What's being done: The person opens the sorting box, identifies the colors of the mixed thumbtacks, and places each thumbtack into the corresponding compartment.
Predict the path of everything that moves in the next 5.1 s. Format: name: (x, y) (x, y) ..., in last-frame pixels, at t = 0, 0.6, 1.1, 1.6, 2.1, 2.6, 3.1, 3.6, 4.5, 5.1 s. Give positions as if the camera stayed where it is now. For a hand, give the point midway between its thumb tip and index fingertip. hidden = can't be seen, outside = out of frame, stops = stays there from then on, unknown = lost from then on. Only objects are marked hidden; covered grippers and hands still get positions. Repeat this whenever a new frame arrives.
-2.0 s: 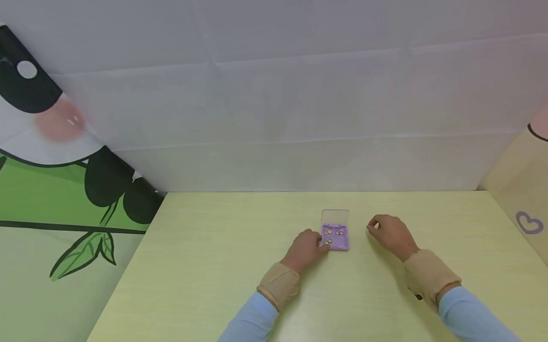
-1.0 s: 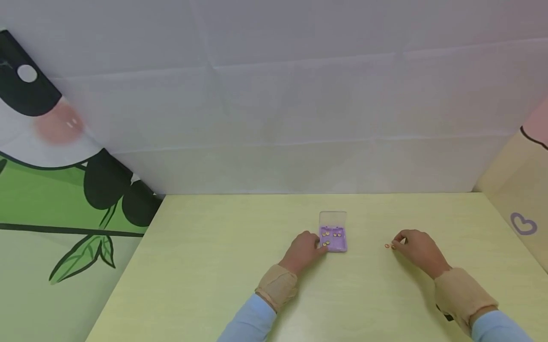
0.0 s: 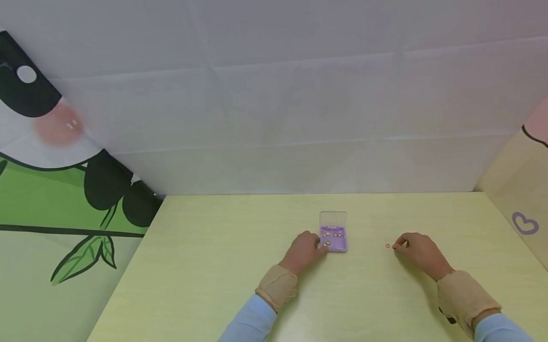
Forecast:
pink thumbtack: (394, 247) (395, 246) (395, 245) (395, 242) (397, 238) (400, 233) (400, 232) (401, 230) (395, 232) (388, 234)
right hand: (386, 248) (389, 248) (389, 246) (388, 241) (390, 237) (393, 236) (394, 234) (396, 234) (392, 236) (385, 238)

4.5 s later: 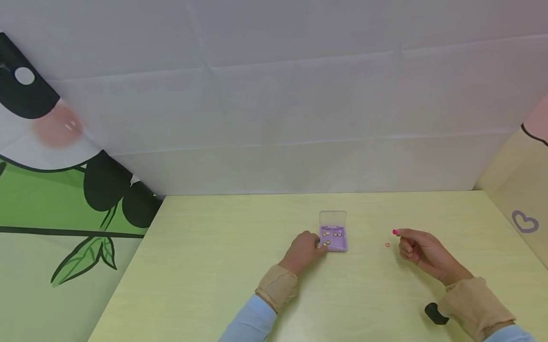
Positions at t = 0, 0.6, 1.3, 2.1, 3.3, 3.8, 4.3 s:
pink thumbtack: (395, 232) (387, 234) (381, 241) (368, 243) (345, 240) (338, 243) (338, 238)
right hand: (392, 236) (385, 238) (377, 243) (360, 244) (336, 240) stops

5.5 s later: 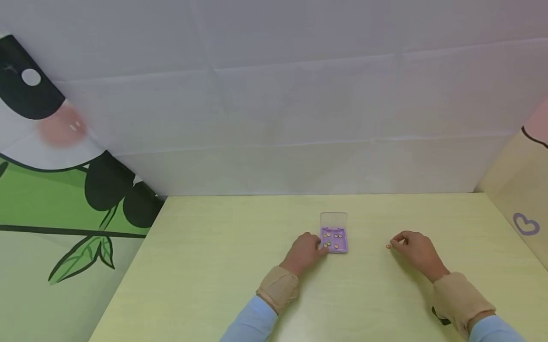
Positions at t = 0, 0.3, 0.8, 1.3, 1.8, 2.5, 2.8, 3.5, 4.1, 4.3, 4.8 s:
pink thumbtack: (388, 247) (388, 247) (387, 253) (386, 262) (391, 263) (391, 258) (394, 252) (388, 252) (367, 257) (360, 259) (345, 260)
left hand: (315, 250) (315, 250) (313, 255) (312, 259) (310, 264) stops
right hand: (383, 243) (381, 246) (381, 252) (381, 259) (385, 258) (385, 256) (391, 254) (386, 253) (362, 256) (353, 260) (339, 260)

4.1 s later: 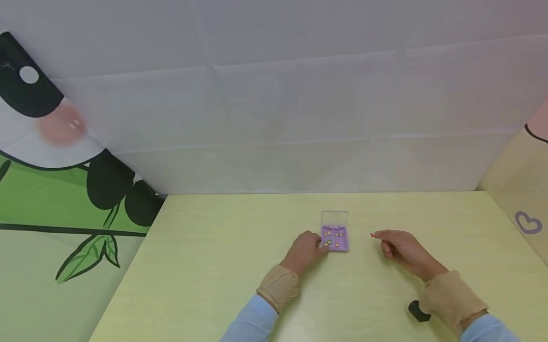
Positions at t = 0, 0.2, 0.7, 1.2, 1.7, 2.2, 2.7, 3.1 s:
pink thumbtack: (372, 235) (364, 238) (349, 241) (340, 250) stops
right hand: (365, 235) (357, 240) (343, 242) (334, 248) (334, 248) (335, 235) (333, 218) (334, 219)

